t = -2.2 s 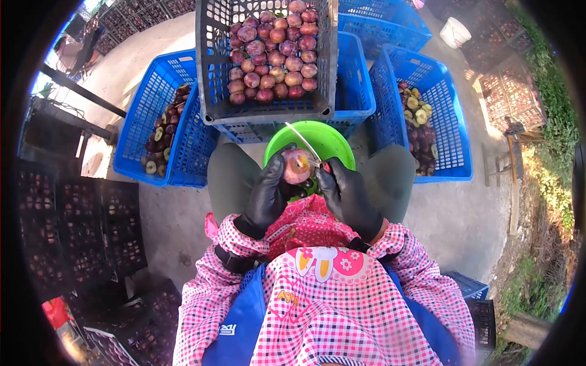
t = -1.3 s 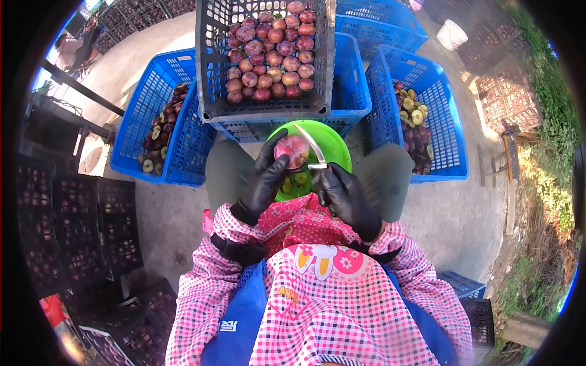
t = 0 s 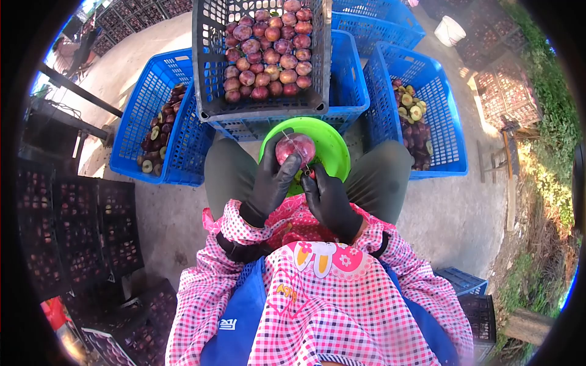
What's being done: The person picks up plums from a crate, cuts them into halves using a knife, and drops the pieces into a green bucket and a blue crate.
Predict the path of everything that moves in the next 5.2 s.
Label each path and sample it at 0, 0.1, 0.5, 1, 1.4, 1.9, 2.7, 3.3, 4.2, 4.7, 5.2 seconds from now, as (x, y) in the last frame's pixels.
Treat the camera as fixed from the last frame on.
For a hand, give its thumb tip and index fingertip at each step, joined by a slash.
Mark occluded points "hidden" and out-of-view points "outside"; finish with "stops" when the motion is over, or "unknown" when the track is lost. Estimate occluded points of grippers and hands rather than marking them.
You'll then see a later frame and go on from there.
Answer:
curved knife with red handle: (303, 162) (302, 161) (305, 160) (311, 166) (311, 167) (315, 145) (290, 207) (309, 135) (412, 97) (309, 89) (285, 143)
red-purple plum: (296, 149) (297, 151) (298, 148) (301, 147) (300, 147) (290, 149) (311, 203) (300, 175) hidden hidden hidden
red-yellow plum: hidden hidden hidden hidden hidden hidden hidden hidden hidden (275, 98) (283, 152)
left hand: (294, 156)/(293, 135) (285, 148)/(292, 133) (293, 145)/(295, 133) (287, 142)/(307, 137) (285, 143)/(301, 134) (295, 153)/(290, 134) (300, 186)/(316, 195) (286, 151)/(315, 156) (249, 84)/(251, 75) (257, 86)/(280, 93) (264, 142)/(294, 145)
right hand: (303, 182)/(305, 167) (303, 180)/(306, 168) (305, 180)/(308, 172) (308, 179)/(309, 171) (306, 180)/(310, 173) (314, 175)/(317, 167) (304, 217)/(310, 192) (310, 164)/(309, 141) (405, 108)/(406, 105) (314, 110)/(312, 105) (293, 164)/(306, 158)

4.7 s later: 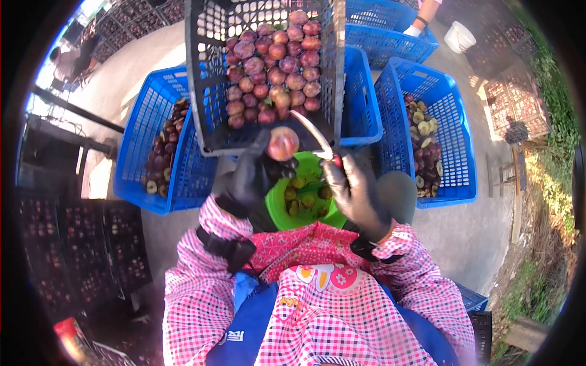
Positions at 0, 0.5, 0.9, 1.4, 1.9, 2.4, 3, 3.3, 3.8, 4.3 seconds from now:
curved knife with red handle: (320, 140) (295, 201) (322, 188) (321, 203) (311, 204) (311, 206) (313, 207) (313, 201) (328, 182) (344, 165)
red-yellow plum: (283, 144) (293, 211) (305, 226) (301, 200) (306, 199) (311, 204) (308, 202) (306, 196) (319, 214) (327, 227)
left hand: (261, 130)/(288, 136) (273, 202)/(304, 200) (298, 193)/(320, 209) (303, 208)/(302, 184) (308, 206)/(306, 186) (308, 210)/(308, 184) (314, 213)/(303, 181) (308, 205)/(302, 183) (303, 208)/(319, 197) (322, 207)/(339, 227)
right hand: (326, 166)/(324, 158) (303, 222)/(316, 215) (322, 213)/(320, 199) (324, 224)/(327, 219) (314, 224)/(320, 219) (313, 227)/(321, 221) (314, 227)/(320, 217) (312, 225)/(315, 219) (308, 219)/(322, 197) (333, 201)/(324, 199)

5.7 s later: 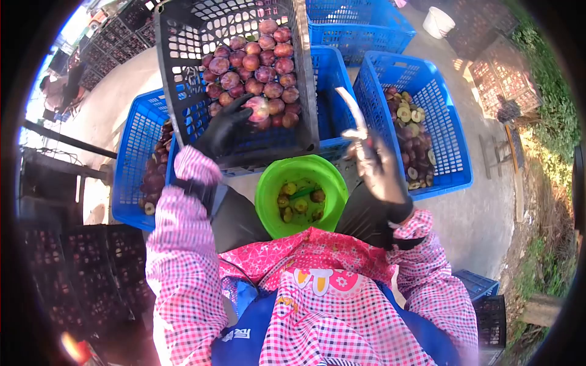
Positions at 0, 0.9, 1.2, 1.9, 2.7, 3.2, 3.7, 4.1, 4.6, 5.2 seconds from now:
curved knife with red handle: (358, 119) (292, 207) (299, 208) (299, 220) (294, 222) (303, 226) (297, 210) (298, 212) (337, 189) (311, 205)
red plum: (256, 109) (283, 231) (291, 237) (282, 214) (284, 217) (295, 221) (295, 217) (293, 221) (283, 213) (304, 232)
left hand: (251, 107)/(254, 99) (274, 226)/(289, 208) (279, 222)/(301, 216) (278, 215)/(286, 196) (282, 217)/(287, 200) (280, 207)/(300, 204) (298, 215)/(295, 192) (294, 224)/(290, 192) (282, 212)/(284, 194) (283, 206)/(304, 217)
right hand: (357, 145)/(348, 136) (299, 232)/(310, 228) (312, 224)/(313, 230) (307, 237)/(310, 229) (300, 241)/(308, 236) (301, 238)/(305, 229) (301, 232)/(304, 222) (303, 237)/(305, 229) (315, 226)/(321, 212) (292, 241)/(305, 216)

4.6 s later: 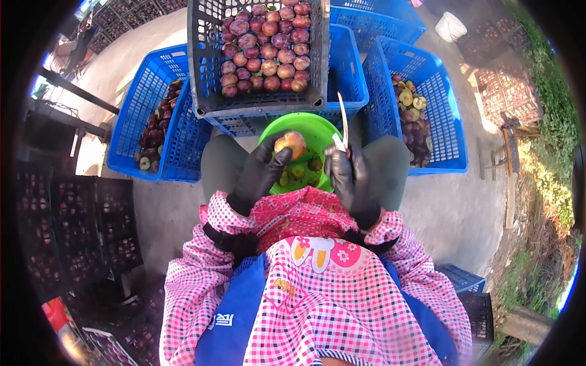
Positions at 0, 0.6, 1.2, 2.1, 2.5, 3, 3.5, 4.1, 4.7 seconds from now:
curved knife with red handle: (344, 128) (317, 142) (325, 118) (376, 85) (422, 91) (346, 87) (323, 119) (307, 139) (303, 144)
red plum: (290, 145) (311, 165) (304, 162) (227, 151) hidden hidden hidden hidden hidden
reddish plum: (229, 91) (229, 91) (229, 91) (229, 91) (242, 88) (265, 81) (304, 148) (299, 150) (297, 157)
left hand: (288, 147)/(290, 136) (289, 144)/(307, 159) (299, 167)/(312, 159) (210, 118)/(223, 127) (236, 87)/(234, 81) (249, 76)/(266, 78) (300, 154)/(303, 134) (289, 147)/(298, 134) (295, 153)/(300, 147)
right hand: (321, 161)/(326, 152) (295, 176)/(310, 154) (323, 147)/(308, 141) (366, 115)/(366, 112) (414, 102)/(416, 104) (351, 111)/(341, 105) (320, 146)/(320, 140) (314, 164)/(319, 159) (314, 162)/(322, 164)

